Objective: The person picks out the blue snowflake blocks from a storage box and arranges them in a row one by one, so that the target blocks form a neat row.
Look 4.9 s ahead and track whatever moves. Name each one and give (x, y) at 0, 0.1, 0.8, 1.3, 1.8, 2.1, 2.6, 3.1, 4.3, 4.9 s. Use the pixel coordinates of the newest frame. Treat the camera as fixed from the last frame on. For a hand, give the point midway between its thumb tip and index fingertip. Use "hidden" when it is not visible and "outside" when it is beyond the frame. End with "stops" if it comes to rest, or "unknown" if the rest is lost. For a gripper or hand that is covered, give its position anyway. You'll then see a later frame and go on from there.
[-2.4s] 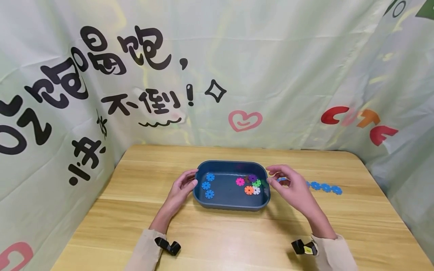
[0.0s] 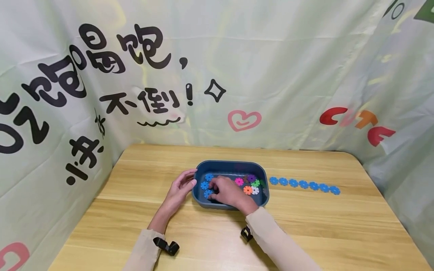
blue snowflake block: (208, 194) (209, 194) (211, 191) (218, 182) (230, 181) (239, 180) (250, 175) (264, 169) (322, 169) (345, 180)
right hand: (212, 194) (212, 195) (214, 188) (220, 182) (232, 180) (241, 179) (253, 174) (268, 170) (327, 169) (348, 181)

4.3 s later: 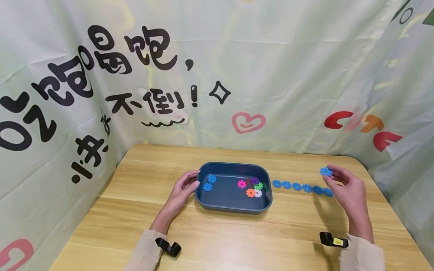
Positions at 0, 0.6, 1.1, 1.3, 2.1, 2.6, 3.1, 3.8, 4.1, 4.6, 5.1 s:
blue snowflake block: (326, 172) (350, 184) (351, 195) (352, 197) (349, 197) hidden hidden (350, 197) stops
right hand: (331, 172) (353, 185) (358, 194) (359, 196) (358, 197) (353, 187) (344, 176) (304, 168) (283, 171) (252, 183) (235, 191)

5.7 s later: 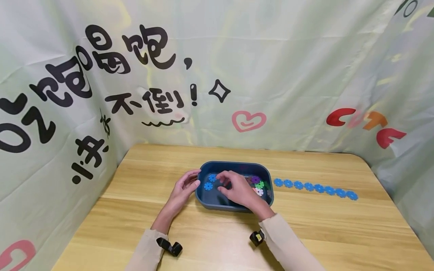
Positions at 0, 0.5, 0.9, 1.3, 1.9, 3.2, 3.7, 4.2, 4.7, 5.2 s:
blue snowflake block: (209, 186) (209, 186) (207, 187) (209, 190) (216, 186) (239, 182) (255, 178) (276, 171) (302, 167) (327, 169)
right hand: (220, 186) (214, 187) (210, 187) (212, 190) (217, 184) (241, 184) (259, 180) (280, 172) (307, 169) (332, 170)

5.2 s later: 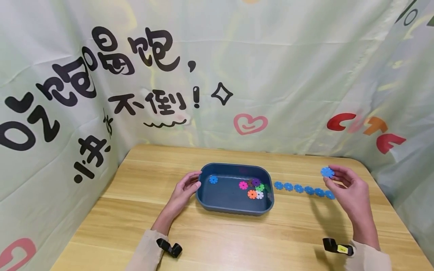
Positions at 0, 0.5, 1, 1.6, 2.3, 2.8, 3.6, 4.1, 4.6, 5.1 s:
blue snowflake block: (328, 172) (348, 179) (364, 190) (367, 200) (364, 202) stops
right hand: (332, 174) (351, 179) (366, 190) (373, 199) (372, 202) (372, 196) (336, 180) (312, 174) (289, 175) (261, 183)

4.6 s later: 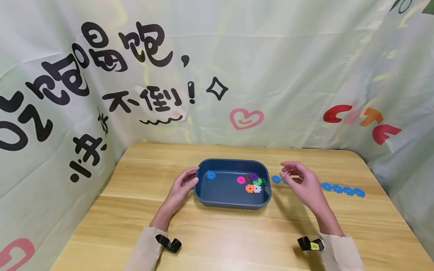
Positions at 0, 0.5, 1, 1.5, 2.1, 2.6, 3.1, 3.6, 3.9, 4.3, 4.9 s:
blue snowflake block: (211, 175) (211, 175) (211, 175) (211, 175) (209, 178) (208, 184) (212, 183) (218, 177) (224, 174) (235, 172) (252, 167)
right hand: (286, 169) (258, 177) (235, 177) (221, 175) (212, 180) (210, 185) (214, 183) (219, 175) (225, 173) (238, 171) (255, 167)

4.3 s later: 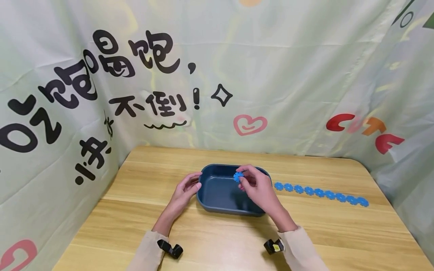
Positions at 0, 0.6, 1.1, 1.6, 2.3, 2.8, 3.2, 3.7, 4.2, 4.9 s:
blue snowflake block: (239, 177) (255, 173) (272, 170) (298, 167) (339, 173) (361, 181) (375, 192) (380, 202) (377, 204) (375, 203)
right hand: (241, 176) (259, 173) (276, 170) (302, 167) (345, 173) (365, 181) (377, 192) (385, 203) stops

